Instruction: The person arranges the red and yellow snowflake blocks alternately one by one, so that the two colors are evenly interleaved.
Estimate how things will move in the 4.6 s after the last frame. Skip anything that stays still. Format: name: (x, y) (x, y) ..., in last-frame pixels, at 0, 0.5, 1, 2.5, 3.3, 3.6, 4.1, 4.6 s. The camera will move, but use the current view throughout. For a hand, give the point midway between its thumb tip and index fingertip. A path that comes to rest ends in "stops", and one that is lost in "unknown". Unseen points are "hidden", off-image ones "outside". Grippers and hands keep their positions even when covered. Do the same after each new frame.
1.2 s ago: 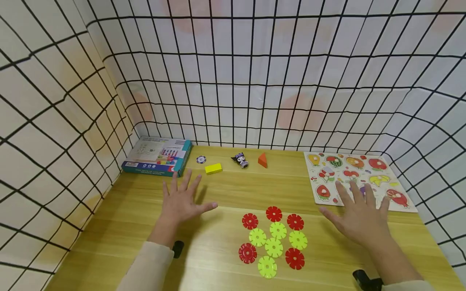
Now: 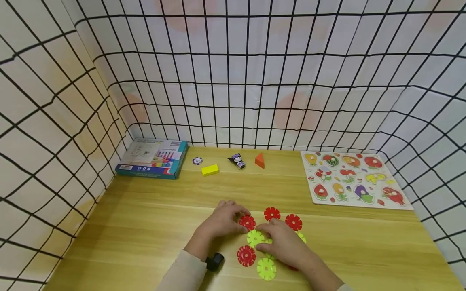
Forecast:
red snowflake block: (248, 222) (245, 220) (240, 221) (185, 210) stops
yellow snowflake block: (255, 238) (255, 237) (255, 235) (207, 218) (201, 211) stops
left hand: (252, 222) (249, 219) (245, 217) (190, 208) (189, 209) (188, 208) (194, 205) (203, 209)
right hand: (258, 238) (257, 238) (258, 233) (211, 215) (206, 208) (205, 209) (206, 204) (236, 219)

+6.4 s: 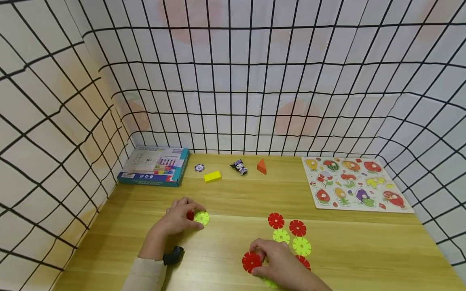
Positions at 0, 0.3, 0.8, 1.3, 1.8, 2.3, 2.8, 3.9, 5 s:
red snowflake block: (251, 262) (247, 256) (228, 240) (219, 221) stops
left hand: (208, 217) (208, 217) (208, 218) (208, 217) (208, 217) (208, 217) (208, 217) (223, 217) (225, 219)
right hand: (253, 261) (249, 251) (230, 236) (224, 217) (224, 214) (223, 217) (231, 209) (275, 273) (272, 277)

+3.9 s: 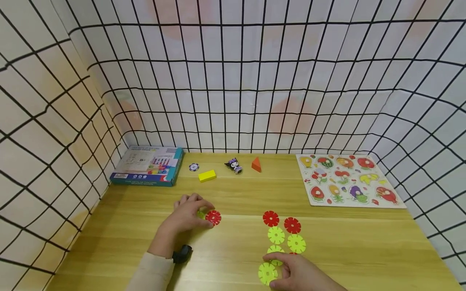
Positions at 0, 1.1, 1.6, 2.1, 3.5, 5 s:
yellow snowflake block: (268, 273) (266, 276) (263, 275) (240, 236) (230, 218) (230, 218)
red snowflake block: (271, 218) (271, 218) (271, 218) (271, 218) (271, 218) (261, 213)
left hand: (217, 216) (220, 218) (220, 218) (220, 219) (220, 218) (235, 220)
right hand: (270, 271) (267, 276) (265, 268) (244, 230) (243, 213) (265, 209)

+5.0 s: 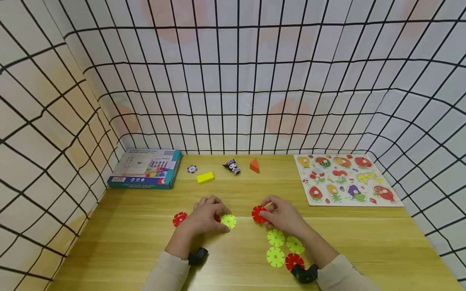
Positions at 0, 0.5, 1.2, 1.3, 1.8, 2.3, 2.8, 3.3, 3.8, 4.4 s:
red snowflake block: (259, 214) (243, 222) stops
yellow snowflake block: (275, 256) (275, 256) (275, 256) (275, 256) (275, 256) (275, 256) (276, 256) (279, 259) (276, 262) (263, 225)
left hand: (234, 221) (232, 221) (230, 221) (230, 221) (233, 221) (246, 223) stops
right hand: (263, 210) (246, 216) (244, 217) (245, 218) (253, 218) (273, 253) (276, 257) (279, 259) (276, 257) (265, 220)

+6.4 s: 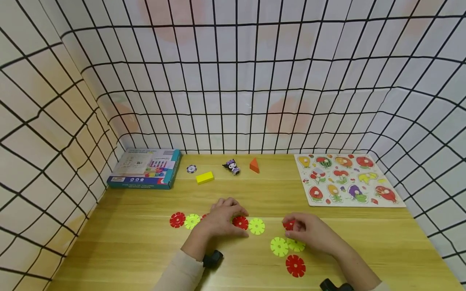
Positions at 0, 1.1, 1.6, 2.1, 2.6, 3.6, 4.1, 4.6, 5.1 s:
red snowflake block: (295, 266) (297, 267) (298, 266) (280, 231) (271, 225) stops
yellow snowflake block: (280, 247) (280, 247) (280, 247) (280, 247) (280, 247) (280, 247) (282, 251) (288, 263) (288, 257)
left hand: (251, 224) (264, 225) (263, 224) (263, 225) (260, 225) (260, 224) (261, 224) (275, 226) (276, 226)
right hand: (287, 228) (296, 265) (297, 258) (282, 226) (274, 220) (273, 221) (281, 244) (284, 258) (289, 247)

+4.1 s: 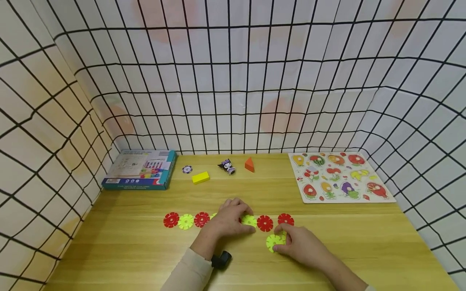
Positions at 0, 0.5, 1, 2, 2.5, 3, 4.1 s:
yellow snowflake block: (275, 243) (278, 255) (280, 250) (278, 212) (281, 224) stops
red snowflake block: (286, 221) (286, 221) (286, 221) (286, 221) (286, 221) (286, 221) (303, 239)
left hand: (257, 222) (270, 223) (271, 224) (271, 223) (271, 223) (271, 223) (287, 222)
right hand: (276, 240) (279, 254) (284, 244) (283, 209) (284, 219) (285, 218) (301, 236)

